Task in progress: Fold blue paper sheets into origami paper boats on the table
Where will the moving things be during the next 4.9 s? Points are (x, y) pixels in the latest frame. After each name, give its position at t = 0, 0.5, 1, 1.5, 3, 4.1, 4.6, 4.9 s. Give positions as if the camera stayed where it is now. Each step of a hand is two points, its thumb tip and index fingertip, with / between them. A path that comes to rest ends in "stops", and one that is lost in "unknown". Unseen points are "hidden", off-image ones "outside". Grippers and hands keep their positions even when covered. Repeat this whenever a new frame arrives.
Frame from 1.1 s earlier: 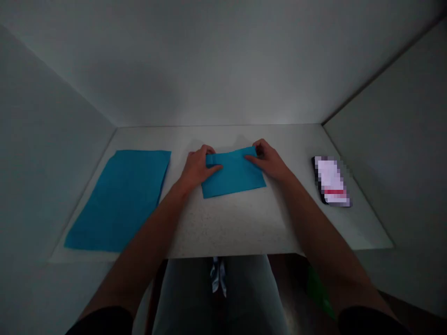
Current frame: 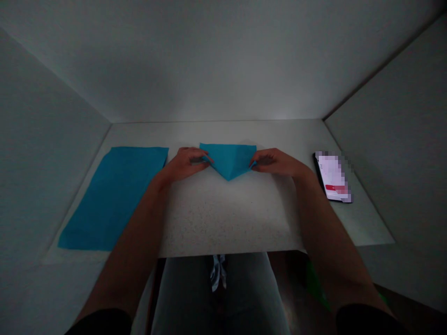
blue origami paper: (228, 159) (229, 161) (232, 161) (232, 166) (232, 165) (227, 178) (230, 160) (233, 142)
left hand: (209, 164)/(210, 162) (222, 164)/(221, 161) (230, 174)/(227, 161) (232, 176)/(226, 151) (216, 167)/(208, 139) (204, 139)/(204, 150) (210, 145)/(207, 149) (207, 145)/(206, 143)
right hand: (252, 170)/(249, 167) (236, 159)/(239, 155) (243, 164)/(251, 152) (242, 168)/(242, 158) (249, 169)/(249, 149) (242, 175)/(244, 168) (245, 160)/(252, 161) (253, 148)/(257, 147)

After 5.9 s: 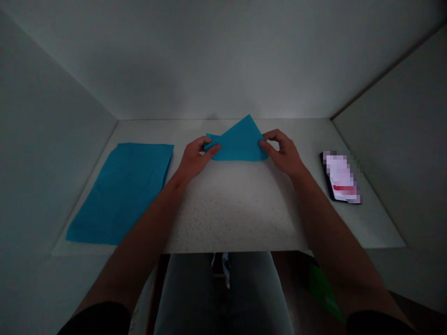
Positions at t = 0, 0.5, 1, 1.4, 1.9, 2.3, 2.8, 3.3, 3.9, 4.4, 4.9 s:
blue origami paper: (240, 142) (236, 137) (236, 140) (237, 144) (242, 136) (240, 132) (239, 133) (246, 134) (235, 154) (247, 159) (251, 162)
left hand: (221, 145)/(211, 150) (217, 142)/(205, 141) (217, 144)/(204, 138) (222, 149)/(216, 144) (213, 151)/(217, 135) (216, 147)/(215, 136) (214, 141)/(208, 134) (218, 143)/(215, 147) (214, 146)/(211, 137) (226, 160)/(226, 154) (233, 170)/(231, 168)
right hand: (259, 143)/(262, 143) (257, 144)/(262, 134) (257, 143)/(264, 138) (259, 141)/(263, 140) (278, 139)/(268, 132) (268, 150)/(268, 137) (266, 140)/(272, 137) (267, 136)/(270, 137) (261, 147)/(263, 144) (262, 142)/(264, 140) (264, 138)/(266, 131)

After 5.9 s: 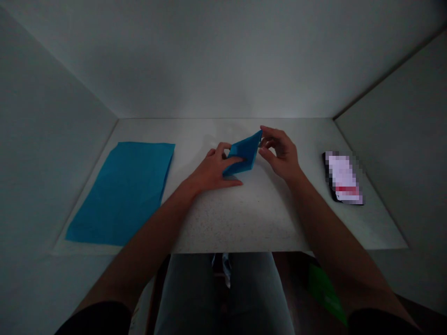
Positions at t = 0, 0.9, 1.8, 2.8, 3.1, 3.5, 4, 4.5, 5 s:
blue origami paper: (244, 154) (233, 162) (240, 165) (241, 167) (243, 168) (244, 168) (242, 161) (238, 148) (242, 159)
left hand: (241, 184)/(241, 159) (221, 161)/(223, 155) (222, 167)/(235, 160) (225, 161)/(231, 154) (225, 167)/(240, 161) (237, 176)/(244, 162) (240, 175)/(242, 151) (226, 153)/(223, 136) (236, 165)/(232, 160)
right hand: (257, 151)/(258, 130) (239, 172)/(236, 148) (252, 167)/(246, 157) (254, 161)/(253, 156) (253, 162)/(257, 159) (252, 164)/(258, 161) (256, 156)/(257, 151) (253, 153)/(251, 143) (252, 151)/(250, 150)

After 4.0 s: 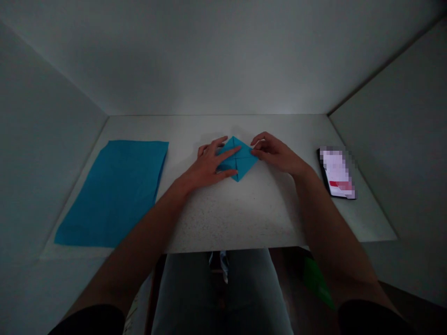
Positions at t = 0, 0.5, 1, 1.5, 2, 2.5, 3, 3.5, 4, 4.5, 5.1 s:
blue origami paper: (237, 158) (233, 146) (237, 156) (233, 159) (232, 159) (230, 153) (230, 148) (230, 159) (227, 158) (225, 156) (227, 162)
left hand: (235, 173)/(238, 148) (222, 150)/(218, 134) (231, 163)/(227, 157) (238, 171)/(232, 148) (235, 165)/(236, 148) (220, 153)/(229, 138) (222, 154)/(228, 138) (222, 158)/(230, 145) (226, 165)/(222, 143) (230, 157)/(225, 144) (233, 155)/(228, 151)
right hand: (251, 153)/(252, 148) (249, 150)/(246, 140) (247, 148)/(246, 147) (232, 161)/(227, 146) (233, 159)/(226, 139) (236, 156)/(234, 136) (236, 153)/(236, 137) (240, 156)/(233, 150) (235, 165)/(237, 159) (235, 160)/(237, 153) (235, 157)/(237, 155)

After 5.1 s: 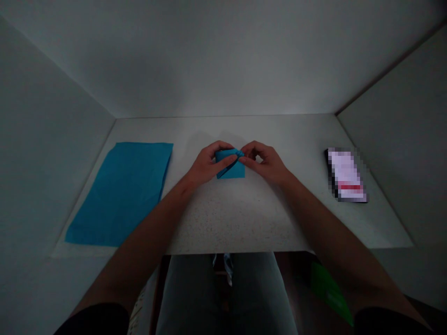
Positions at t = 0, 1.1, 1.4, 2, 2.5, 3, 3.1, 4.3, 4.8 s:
blue origami paper: (231, 164) (233, 139) (239, 135) (246, 152) (250, 162) (248, 159) (248, 159) (230, 145) (230, 152)
left hand: (237, 157)/(232, 152) (202, 131)/(197, 141) (206, 132)/(202, 141) (236, 155)/(227, 153) (241, 163)/(234, 158) (233, 157)/(233, 155) (232, 157)/(232, 156) (206, 144)/(209, 139) (234, 169)/(226, 137)
right hand: (239, 159)/(241, 156) (263, 135)/(264, 135) (276, 131)/(276, 129) (246, 153)/(242, 147) (240, 158)/(237, 154) (241, 154)/(240, 149) (240, 155)/(238, 148) (250, 154)/(251, 153) (251, 153)/(252, 150)

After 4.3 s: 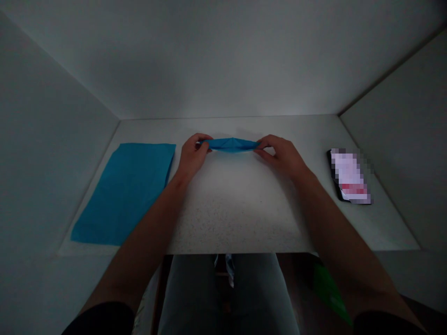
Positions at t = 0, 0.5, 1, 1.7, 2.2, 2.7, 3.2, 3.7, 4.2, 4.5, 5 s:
blue origami paper: (232, 145) (232, 153) (241, 147) (249, 160) (238, 142) (238, 150) (308, 110) (318, 124) (311, 124) stops
left hand: (209, 145)/(212, 139) (236, 169)/(228, 138) (240, 159)/(231, 159) (244, 170)/(229, 175) (215, 136)/(211, 144) (213, 135)/(209, 141) (206, 132)/(208, 131) (209, 134)/(213, 135) (204, 152)/(202, 146) (156, 215)/(135, 194) (156, 244)/(156, 224)
right hand: (252, 154)/(253, 154) (253, 154)/(254, 150) (243, 157)/(244, 148) (269, 131)/(260, 145) (264, 142)/(263, 132) (254, 157)/(252, 154) (310, 127)/(310, 125) (296, 135)/(321, 122) (273, 146)/(276, 133) (273, 145)/(275, 136) (272, 145)/(273, 137)

